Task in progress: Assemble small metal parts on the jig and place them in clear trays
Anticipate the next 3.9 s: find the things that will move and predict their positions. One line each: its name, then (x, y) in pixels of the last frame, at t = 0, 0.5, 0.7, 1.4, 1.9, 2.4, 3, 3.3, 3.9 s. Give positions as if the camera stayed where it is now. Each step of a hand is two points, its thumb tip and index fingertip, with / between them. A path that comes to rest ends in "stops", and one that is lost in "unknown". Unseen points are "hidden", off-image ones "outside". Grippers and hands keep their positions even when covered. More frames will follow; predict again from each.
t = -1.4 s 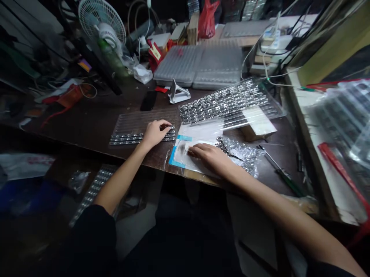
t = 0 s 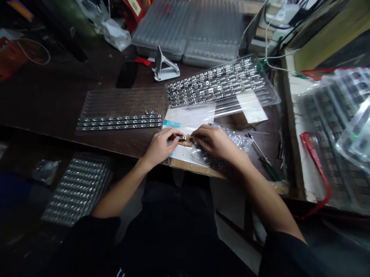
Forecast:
small silver metal part: (182, 138) (184, 140) (184, 140) (179, 139) (188, 139) (188, 137) (175, 137) (151, 112) (157, 111)
left hand: (178, 137)/(183, 136) (178, 138)/(184, 138) (178, 139)/(184, 138) (175, 141)/(178, 137) (187, 139)/(188, 137) (187, 139)/(188, 138) (171, 139)/(172, 132) (146, 114)/(149, 110) (154, 109)/(155, 110)
right hand: (197, 137)/(191, 138) (193, 137)/(187, 138) (192, 138)/(187, 139) (182, 143)/(180, 142) (200, 139)/(197, 140) (199, 140)/(196, 140) (189, 137)/(184, 138) (188, 143)/(179, 145) (201, 135)/(196, 133)

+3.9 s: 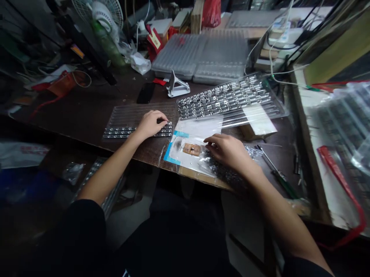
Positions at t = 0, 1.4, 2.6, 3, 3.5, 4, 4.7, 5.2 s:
small silver metal part: hidden (191, 148) (185, 142) (186, 143) (188, 148) (185, 145) (190, 149) (184, 147)
left hand: (166, 121)/(167, 122) (191, 149)/(192, 147) (183, 141)/(185, 140) (185, 143)/(184, 143) (188, 146)/(186, 146) (185, 145)/(184, 145) (189, 149)/(191, 148) (183, 145)/(184, 144)
right hand: (208, 145)/(204, 144) (209, 141)/(202, 142) (190, 151)/(186, 149) (191, 148)/(191, 149) (190, 150)/(190, 149) (192, 151)/(191, 153) (201, 143)/(197, 144) (192, 150)/(188, 151)

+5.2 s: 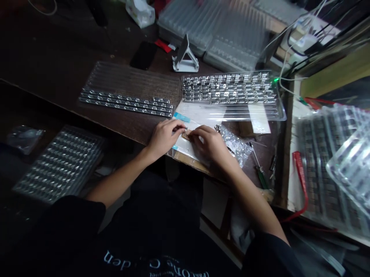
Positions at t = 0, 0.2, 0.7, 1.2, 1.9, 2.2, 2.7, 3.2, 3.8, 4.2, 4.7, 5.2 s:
small silver metal part: (185, 131) (185, 131) (198, 133) (196, 133) (172, 106) (167, 100) (170, 92) (159, 95) hidden hidden hidden hidden
left hand: (184, 129)/(186, 128) (185, 133)/(186, 130) (200, 134)/(199, 133) (197, 135)/(197, 135) (171, 104)/(172, 104) (164, 97)/(165, 97) (166, 90)/(168, 89) (158, 95)/(160, 96) (172, 100)/(171, 100) (168, 101)/(168, 102) (218, 101)/(220, 99) (193, 125)/(195, 125)
right hand: (193, 136)/(188, 136) (191, 137)/(187, 137) (214, 135)/(211, 137) (211, 132)/(208, 131) (192, 139)/(186, 137) (192, 139)/(187, 139) (191, 139)/(187, 139) (190, 139)/(183, 137) (198, 136)/(191, 132) (210, 138)/(208, 135) (211, 137)/(209, 138) (210, 132)/(204, 132)

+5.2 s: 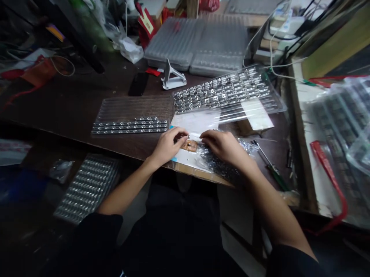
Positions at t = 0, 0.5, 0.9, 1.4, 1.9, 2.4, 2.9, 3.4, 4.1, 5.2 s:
small silver metal part: (186, 138) (188, 144) (184, 144) (186, 144) (195, 145) (190, 140) (156, 122) (163, 117) hidden hidden
left hand: (186, 137)/(189, 136) (188, 145)/(188, 145) (182, 142)/(182, 142) (185, 143)/(186, 140) (194, 145)/(194, 145) (187, 141)/(189, 139) (153, 122)/(156, 119) (162, 116)/(163, 117) (214, 107)/(215, 105) (187, 143)/(190, 142)
right hand: (204, 140)/(199, 141) (204, 140)/(198, 140) (192, 144)/(188, 145) (199, 144)/(197, 140) (208, 146)/(205, 146) (201, 140)/(195, 141) (193, 147)/(187, 148) (194, 145)/(194, 143) (210, 145)/(205, 145) (205, 138)/(199, 139)

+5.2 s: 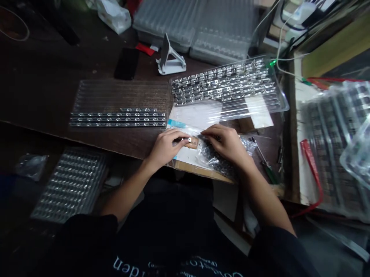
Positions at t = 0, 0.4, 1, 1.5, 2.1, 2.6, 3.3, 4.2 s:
small silver metal part: (188, 140) (191, 140) (181, 137) (196, 141) (197, 139) (175, 139) (162, 108) hidden
left hand: (188, 139)/(190, 138) (190, 143)/(192, 141) (182, 140)/(182, 137) (199, 141)/(198, 140) (197, 139)/(196, 139) (176, 139)/(176, 133) (162, 104)/(161, 107) (226, 99)/(226, 96)
right hand: (208, 135)/(200, 135) (200, 138)/(194, 139) (190, 144)/(184, 143) (211, 140)/(207, 141) (216, 135)/(203, 132) (193, 143)/(184, 141) (189, 146)/(183, 144) (200, 140)/(194, 137)

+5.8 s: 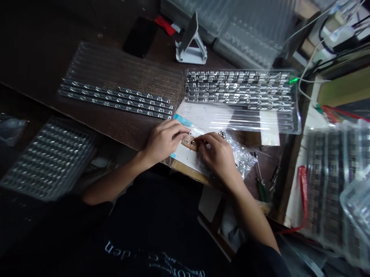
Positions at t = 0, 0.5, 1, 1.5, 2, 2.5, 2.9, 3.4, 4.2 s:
small silver metal part: (188, 134) (190, 137) (200, 142) (202, 141) (168, 114) (174, 96) hidden hidden hidden
left hand: (187, 135)/(190, 135) (192, 139)/(192, 137) (200, 144)/(200, 143) (200, 141)/(200, 141) (170, 116)/(172, 110) (173, 96)/(175, 94) (170, 96)/(170, 98) (169, 95)/(168, 97) (190, 84)/(193, 86)
right hand: (200, 141)/(195, 140) (204, 143)/(200, 138) (214, 145)/(210, 145) (215, 141)/(209, 138) (192, 147)/(187, 144) (198, 146)/(189, 139) (211, 142)/(209, 141) (215, 143)/(210, 145) (218, 142)/(210, 136)

